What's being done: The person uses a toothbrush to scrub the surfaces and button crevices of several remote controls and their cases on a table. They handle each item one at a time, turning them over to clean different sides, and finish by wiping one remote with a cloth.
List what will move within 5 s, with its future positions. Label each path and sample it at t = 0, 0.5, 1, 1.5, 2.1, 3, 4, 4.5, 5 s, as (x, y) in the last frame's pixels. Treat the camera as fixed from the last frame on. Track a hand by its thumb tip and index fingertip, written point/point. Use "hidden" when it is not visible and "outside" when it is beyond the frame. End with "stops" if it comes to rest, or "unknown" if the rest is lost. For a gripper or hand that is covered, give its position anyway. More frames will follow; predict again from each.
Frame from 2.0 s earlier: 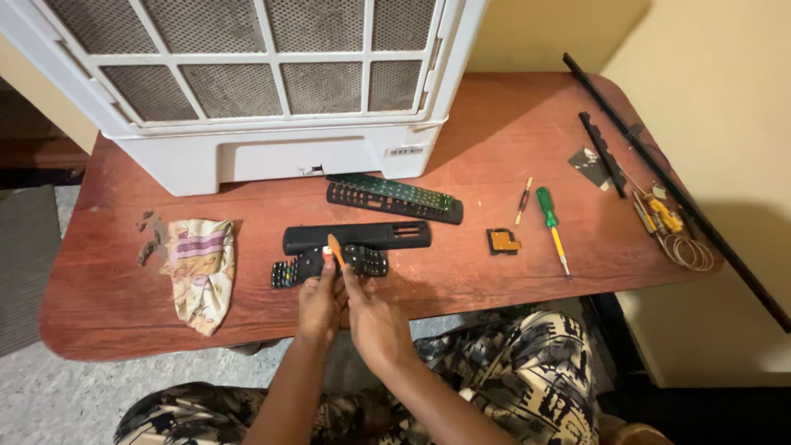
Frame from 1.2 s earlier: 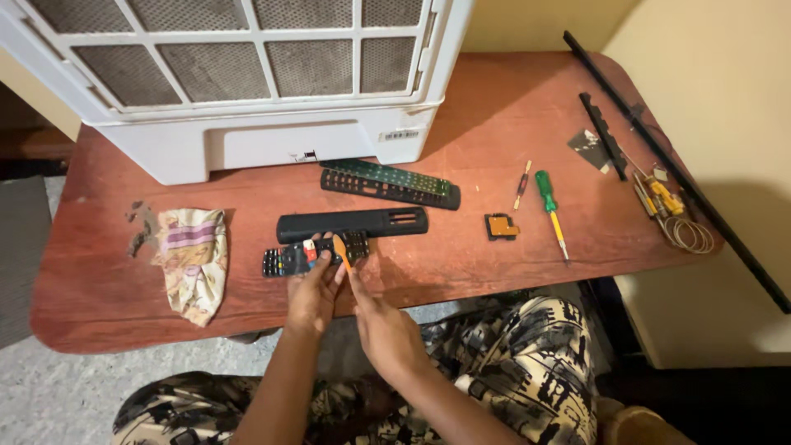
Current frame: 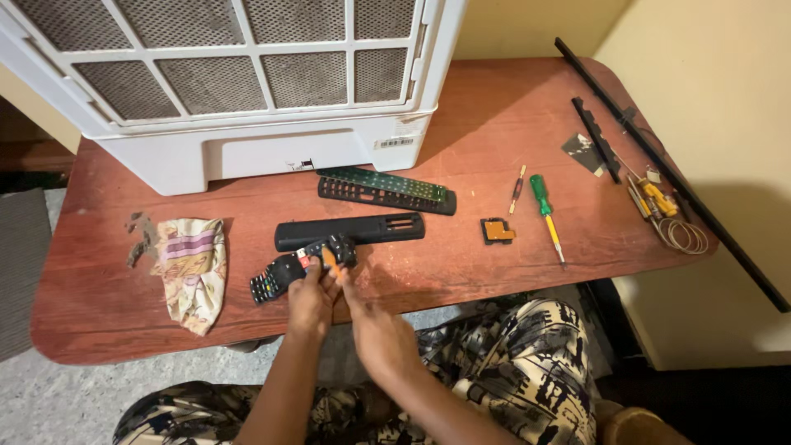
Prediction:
orange toothbrush: (332, 265) (340, 269) (328, 265) (329, 253) (340, 242) (328, 254) (342, 253) (347, 246) (380, 250)
left hand: (314, 259)/(329, 262) (306, 255)/(320, 256) (310, 255)/(318, 262) (316, 260)/(329, 261) (311, 258)/(314, 251) (315, 264)/(324, 263) (323, 264)/(326, 264) (330, 262)/(332, 261) (353, 276)/(355, 276)
right hand: (363, 318)/(352, 275) (358, 324)/(355, 282) (354, 319)/(346, 274) (355, 303)/(344, 263) (359, 291)/(354, 251) (355, 305)/(343, 264) (361, 303)/(356, 263) (366, 292)/(361, 256) (370, 275)/(377, 265)

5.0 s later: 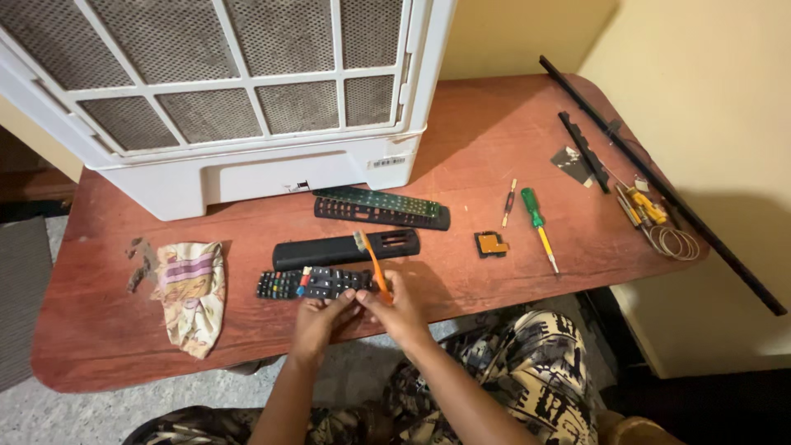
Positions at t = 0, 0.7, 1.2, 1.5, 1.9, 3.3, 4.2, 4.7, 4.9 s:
orange toothbrush: (376, 266) (431, 252) (431, 251) (432, 252) (430, 253) (436, 256) (387, 254) (368, 264) (376, 259)
black rubber remote keypad: (314, 283) (364, 281) (381, 269) (386, 261) (388, 258) (377, 282) stops
green and brown circuit board: (377, 200) (377, 200) (387, 195) (379, 196) (382, 203) (337, 247) (366, 245) (377, 257) (377, 261)
left hand: (349, 293)/(351, 292) (299, 291)/(280, 279) (354, 212)/(358, 190) (355, 215)/(354, 194) (358, 217)/(355, 192) (345, 281)/(337, 249) (319, 273)/(333, 268) (305, 269)/(329, 278) (309, 269)/(332, 282)
right hand: (366, 291)/(374, 281) (411, 274)/(419, 261) (411, 277)/(415, 264) (413, 279)/(415, 266) (411, 280)/(414, 267) (426, 283)/(428, 262) (406, 299)/(397, 259) (399, 308)/(379, 264) (401, 305)/(384, 263)

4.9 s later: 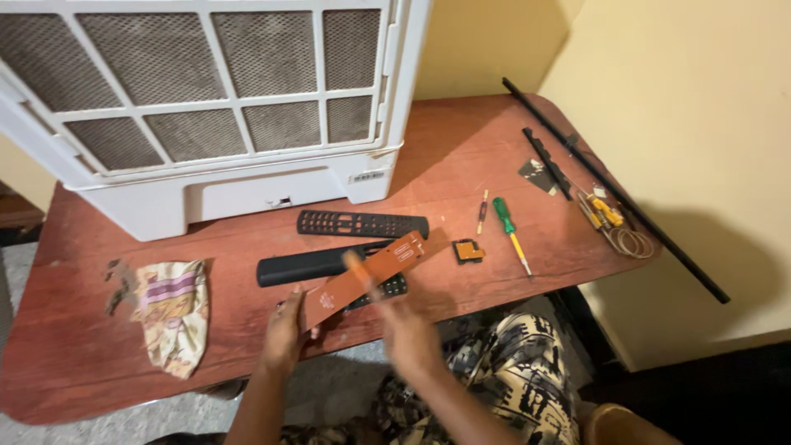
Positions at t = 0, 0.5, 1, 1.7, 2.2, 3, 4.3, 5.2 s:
orange toothbrush: (363, 274) (391, 264) (411, 248) (358, 298) (359, 301) (337, 293) (390, 246) (440, 285)
left hand: (297, 287)/(320, 300) (308, 294)/(320, 294) (307, 294)/(318, 295) (305, 293)/(317, 294) (302, 293)/(314, 293) (280, 290)/(317, 289) (286, 289)/(308, 297) (306, 302)/(299, 281)
right hand: (388, 319)/(371, 278) (408, 316)/(403, 274) (423, 296)/(418, 256) (396, 340)/(374, 301) (393, 341)/(373, 309) (369, 333)/(351, 297) (403, 290)/(404, 252) (402, 278)/(409, 286)

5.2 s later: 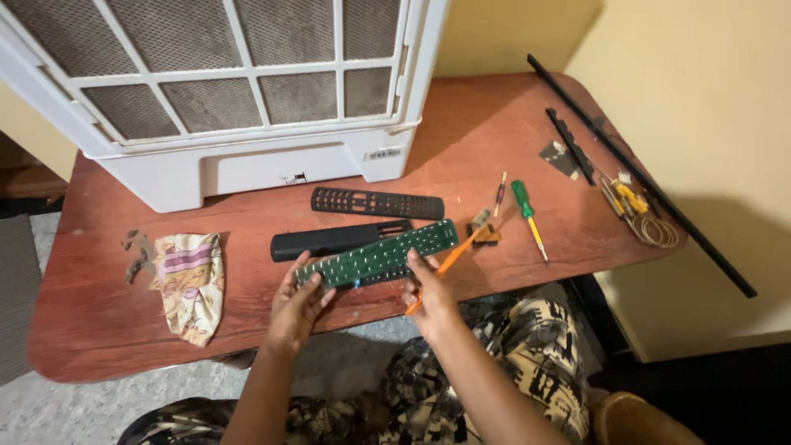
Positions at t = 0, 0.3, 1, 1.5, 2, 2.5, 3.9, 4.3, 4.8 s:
orange toothbrush: (450, 261) (445, 258) (308, 264) (315, 276) (320, 278) (365, 253) (341, 284) (391, 249) (318, 277)
green and brown circuit board: (376, 256) (354, 245) (353, 258) (346, 248) (350, 252) (346, 253) (347, 250) (345, 249) (359, 266)
left hand: (314, 277)/(308, 256) (290, 267)/(299, 261) (301, 270)/(297, 256) (281, 266)/(292, 259) (273, 269)/(294, 253) (268, 269)/(289, 254) (280, 267)/(290, 256) (275, 267)/(287, 256) (265, 268)/(301, 257)
right hand: (411, 254)/(418, 262) (416, 261)/(425, 255) (342, 272)/(321, 256) (362, 295)/(329, 275) (362, 297)/(333, 281) (391, 273)/(386, 270) (383, 306)/(359, 284) (421, 271)/(401, 244) (355, 297)/(334, 278)

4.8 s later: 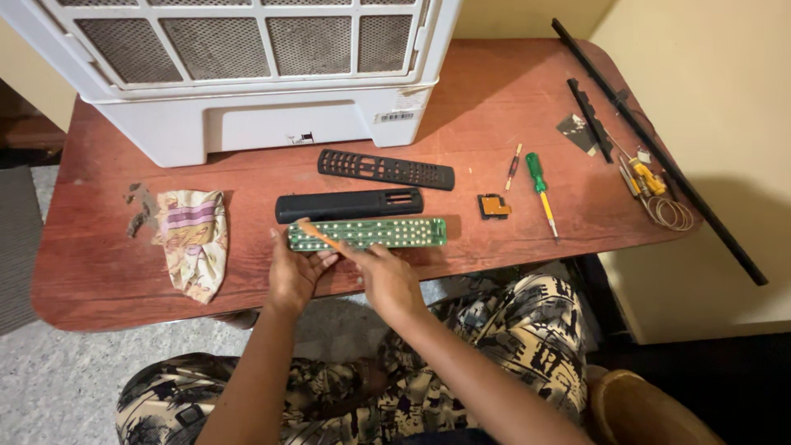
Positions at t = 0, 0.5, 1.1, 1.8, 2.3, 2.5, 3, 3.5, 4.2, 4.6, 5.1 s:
orange toothbrush: (328, 241) (311, 247) (353, 243) (354, 253) (398, 229) (327, 258) (403, 232) (428, 225) (422, 232) (430, 208) (449, 199)
green and brown circuit board: (367, 234) (362, 230) (363, 227) (356, 217) (359, 224) (365, 233) (356, 223) (353, 220) (357, 221) (362, 230) (363, 230)
left hand: (273, 229)/(310, 220) (271, 230)/(304, 219) (286, 227)/(303, 220) (279, 230)/(294, 217) (285, 228)/(301, 221) (291, 231)/(306, 222) (281, 228)/(298, 219) (278, 228)/(294, 218) (280, 228)/(296, 218) (285, 232)/(301, 223) (315, 229)/(286, 219)
right hand: (363, 263)/(343, 242) (347, 266)/(325, 249) (378, 270)/(364, 246) (390, 280)/(375, 261) (424, 257)/(413, 244) (352, 274)/(334, 250) (424, 263)/(417, 250) (448, 252)/(440, 227) (447, 261)/(438, 235) (441, 232)/(440, 211) (428, 222)/(433, 211)

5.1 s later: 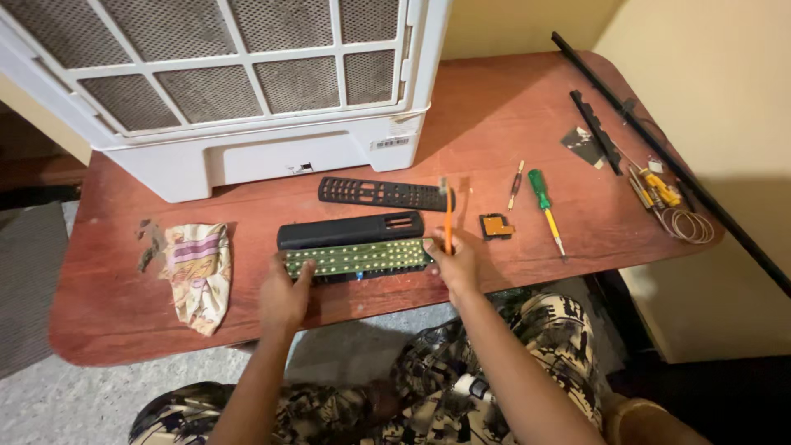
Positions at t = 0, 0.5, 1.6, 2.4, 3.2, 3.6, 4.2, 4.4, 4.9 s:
orange toothbrush: (447, 222) (445, 222) (446, 224) (448, 227) (356, 252) (335, 264) (330, 274) (393, 252) (304, 282)
green and brown circuit board: (358, 258) (390, 231) (392, 218) (361, 263) stops
black remote front cover with button holes: (386, 194) (386, 194) (395, 169) (368, 277) (359, 245) (359, 248) (363, 250) (360, 252) (365, 266)
left hand: (311, 260)/(283, 250) (336, 228)/(329, 208) (373, 192)/(394, 166) (337, 262)/(369, 283) (274, 254)/(301, 251) (278, 252)/(304, 246) (275, 255)/(302, 251) stops
right hand: (426, 246)/(432, 235) (427, 247)/(431, 237) (425, 253)/(430, 239) (430, 236)/(447, 220) (379, 283)/(368, 249) (377, 301)/(349, 275) (372, 303)/(344, 282) (423, 289)/(404, 260) (338, 312)/(315, 288)

